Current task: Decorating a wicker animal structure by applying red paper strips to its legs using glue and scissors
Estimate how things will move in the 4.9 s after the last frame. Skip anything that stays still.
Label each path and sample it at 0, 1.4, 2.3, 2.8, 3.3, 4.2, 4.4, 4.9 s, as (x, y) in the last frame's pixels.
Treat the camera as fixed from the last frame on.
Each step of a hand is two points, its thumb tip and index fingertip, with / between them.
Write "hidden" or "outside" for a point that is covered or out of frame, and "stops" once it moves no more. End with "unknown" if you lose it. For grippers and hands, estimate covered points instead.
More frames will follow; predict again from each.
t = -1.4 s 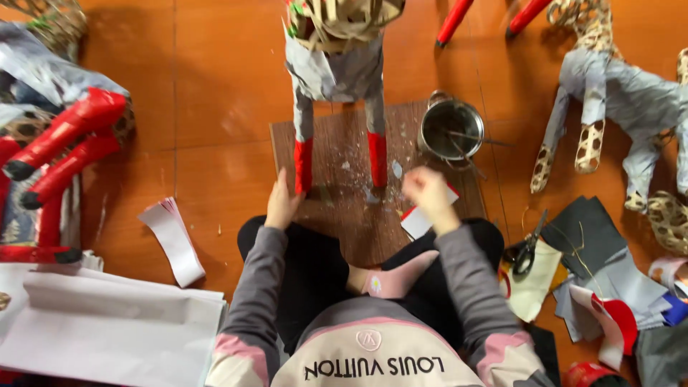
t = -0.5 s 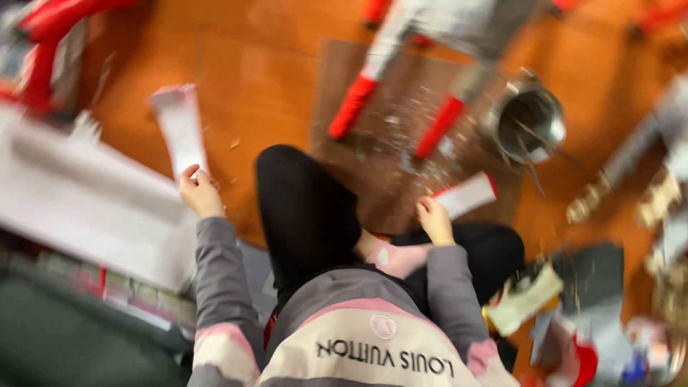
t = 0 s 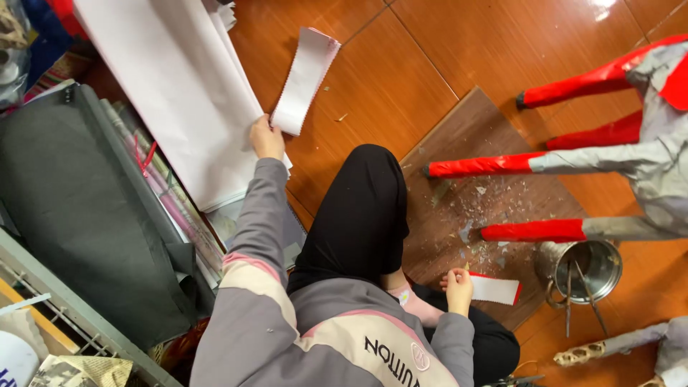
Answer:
red-handled scissors: (469, 385) (469, 385) outside outside outside outside outside outside
bunch of long red-and-white paper strips: (298, 91) (471, 311) (505, 288) (503, 293) (511, 285) (496, 284) (497, 278) (494, 297)
left hand: (276, 126)/(268, 115) (481, 317)/(507, 300) (515, 278)/(524, 269) (526, 282)/(540, 256) (512, 284)/(535, 262) (517, 276)/(527, 251) (513, 273)/(521, 247) (500, 300)/(516, 284)
right hand: (450, 271)/(450, 270) (443, 301)/(450, 291) outside outside/(485, 368) outside/(486, 375) outside/(485, 371) outside/(484, 373) outside/(481, 363)

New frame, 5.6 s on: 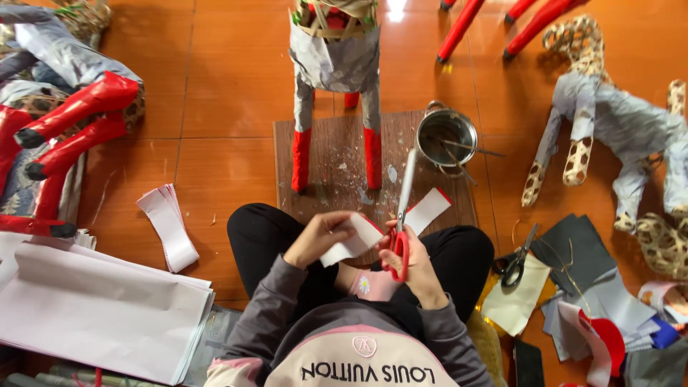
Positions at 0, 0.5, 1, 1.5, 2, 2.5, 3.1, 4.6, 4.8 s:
red-handled scissors: (400, 231) (381, 239) (369, 260) (372, 250) (373, 238) (463, 227) (475, 210) stops
bunch of long red-and-white paper strips: (353, 239) (335, 230) (305, 223) (314, 217) (326, 221) (317, 251) (327, 246) (341, 202) (341, 202)
thin glue stick: (459, 163) (459, 163) (459, 163) (459, 163) (459, 163) (459, 163) (459, 163) (425, 171) (397, 228)
left hand: (355, 235)/(361, 217) (323, 218)/(361, 232) (320, 203)/(319, 228) (327, 213)/(333, 217) (335, 220)/(340, 226) (324, 225)/(333, 237) (336, 219)/(356, 234) (332, 220)/(329, 220) (339, 225)/(334, 222)
right hand: (379, 253)/(387, 225) (362, 254)/(367, 239) (369, 274)/(357, 266) (386, 262)/(357, 259) (373, 239)/(366, 247) (466, 213)/(468, 219) (382, 217)/(373, 208) (429, 202)/(421, 195) (407, 229)/(397, 228)

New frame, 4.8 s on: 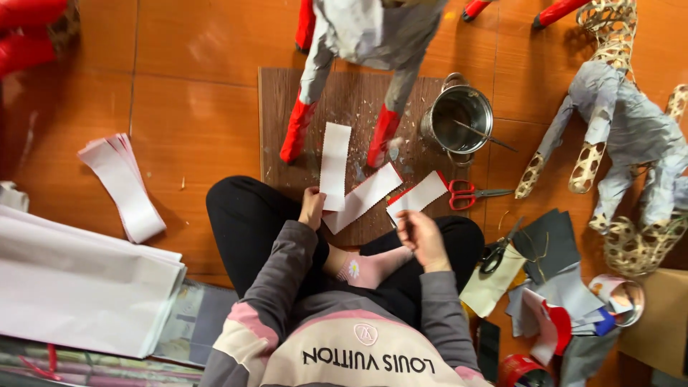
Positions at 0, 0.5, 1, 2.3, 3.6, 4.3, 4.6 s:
red paper strip with white back: (334, 166) (335, 171) (330, 155) (323, 85) (285, 61) (320, 82) (314, 77)
thin glue stick: (405, 220) (340, 156) (362, 186) (469, 147) stops
left hand: (326, 192)/(320, 187) (332, 202)/(326, 195) (333, 186)/(336, 179) (261, 118)/(296, 109) (300, 89)/(285, 54) (329, 84)/(306, 63) (327, 79)/(306, 71)
right hand: (410, 216)/(399, 213) (355, 187)/(351, 169) (371, 209)/(367, 193) (332, 79)/(331, 76) (298, 76)/(311, 66) (331, 93)/(327, 89) (349, 82)/(351, 73)

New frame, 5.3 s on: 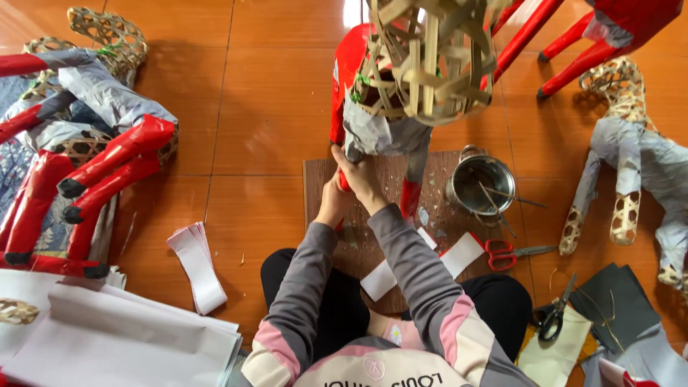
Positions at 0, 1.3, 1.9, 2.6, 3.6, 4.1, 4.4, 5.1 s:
red paper strip with white back: hidden (404, 257) (377, 241) (371, 244) (372, 214) (411, 241) (441, 231) (439, 155)
thin glue stick: (497, 209) (480, 206) (443, 277) (387, 242) (465, 226) (520, 214) stops
left hand: (363, 187)/(351, 171) (383, 271)/(382, 264) (373, 258)/(373, 258) (368, 260)/(361, 263) (373, 231)/(375, 227) (404, 256)/(412, 269) (399, 243)/(414, 257) (434, 192)/(400, 168)
right hand: (332, 148)/(340, 156) (472, 236)/(478, 219) (448, 280)/(439, 275) (395, 254)/(388, 241) (466, 300)/(460, 282) (417, 273)/(408, 279) (433, 227)/(425, 225) (419, 169)/(418, 166)

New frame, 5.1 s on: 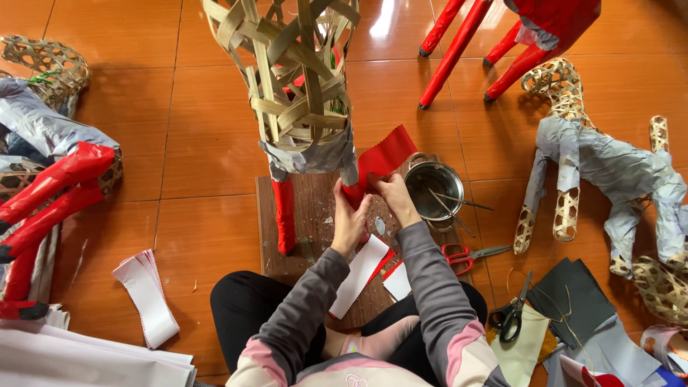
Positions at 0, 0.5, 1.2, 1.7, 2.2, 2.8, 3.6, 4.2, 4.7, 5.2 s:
wicker horse with red and grey paper: (306, 145) (306, 145) (306, 145) (306, 145) (306, 145) (313, 130) (317, 130) (260, 133) (208, 177) (146, 254)
red paper strip with white back: (380, 159) (369, 168) (337, 191) (362, 186) (358, 169) (349, 174) (347, 175) (309, 193) (359, 185) (359, 185)
left hand: (374, 196)/(342, 174) (366, 195)/(353, 183) (335, 202)/(327, 195) (362, 191)/(344, 173) (376, 170)/(362, 169) (364, 213)/(353, 191) (298, 215)/(278, 185) (300, 151)/(307, 157) (195, 239)/(253, 240) (129, 313)/(206, 303)
right hand: (363, 174)/(363, 171) (380, 188)/(376, 186) (344, 184)/(352, 161) (365, 179)/(367, 175) (369, 159)/(372, 150) (336, 164)/(343, 160) (334, 170)/(345, 151) (301, 197)/(307, 180) (372, 195)/(407, 154) (443, 226)/(414, 205)

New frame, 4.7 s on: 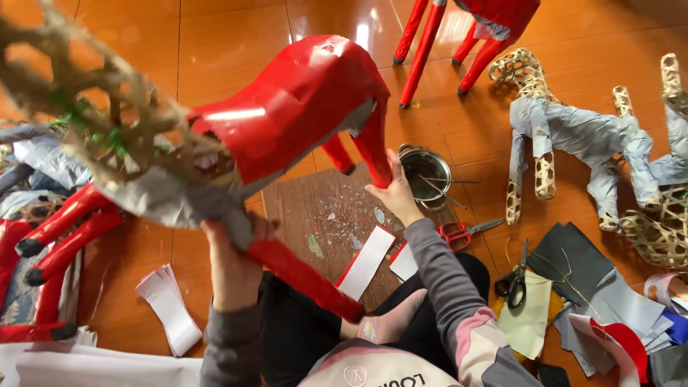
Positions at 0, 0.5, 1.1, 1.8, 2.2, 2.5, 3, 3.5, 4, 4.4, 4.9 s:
wicker horse with red and grey paper: (210, 167) (172, 200) (179, 195) (312, 146) (305, 124) (312, 128) (316, 121) (309, 122) stops
left hand: (202, 224)/(253, 225) (153, 274)/(217, 273) (243, 237)/(240, 235) (308, 227)/(283, 206) (305, 206)/(291, 191) (302, 207)/(291, 192) (305, 207)/(290, 183) (342, 275)/(338, 270) (349, 289)/(338, 275) (343, 282)/(339, 278) (346, 281)/(339, 275)
right hand: (360, 187)/(385, 146) (425, 203)/(398, 190) (351, 190)/(359, 190) (347, 210)/(359, 175) (351, 188)/(356, 163) (347, 186)/(357, 163) (349, 197)/(364, 164) (354, 283)/(352, 279) (325, 141)/(327, 130) (302, 104)/(313, 77) (301, 98)/(312, 83)

